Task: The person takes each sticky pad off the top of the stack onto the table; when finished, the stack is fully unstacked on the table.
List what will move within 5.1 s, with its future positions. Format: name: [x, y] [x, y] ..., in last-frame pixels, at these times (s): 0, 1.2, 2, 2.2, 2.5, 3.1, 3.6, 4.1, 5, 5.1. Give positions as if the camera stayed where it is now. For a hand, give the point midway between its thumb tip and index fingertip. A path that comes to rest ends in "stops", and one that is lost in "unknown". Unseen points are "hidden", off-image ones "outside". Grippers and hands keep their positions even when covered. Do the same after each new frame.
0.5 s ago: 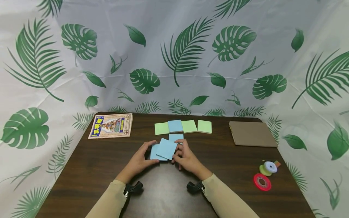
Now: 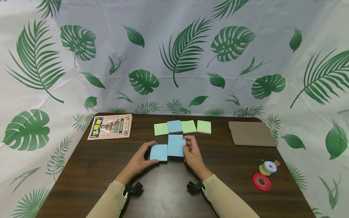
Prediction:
blue sticky note pad: [176, 148] [193, 140] stops
right hand: [184, 142] [199, 136] [196, 136] [195, 138] [195, 139] [192, 138] [177, 145] [168, 151] stops

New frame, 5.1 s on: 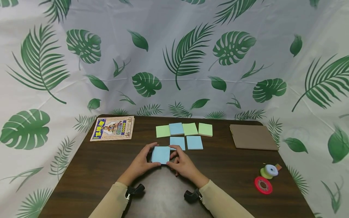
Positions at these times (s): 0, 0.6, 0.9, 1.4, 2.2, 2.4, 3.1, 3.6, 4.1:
blue sticky note pad: [161, 154] [164, 157] [164, 159] [192, 145] [213, 146] stops
right hand: [169, 154] [171, 156] [174, 153] [196, 138] [215, 139] [216, 142] [211, 138] [184, 147] [170, 155]

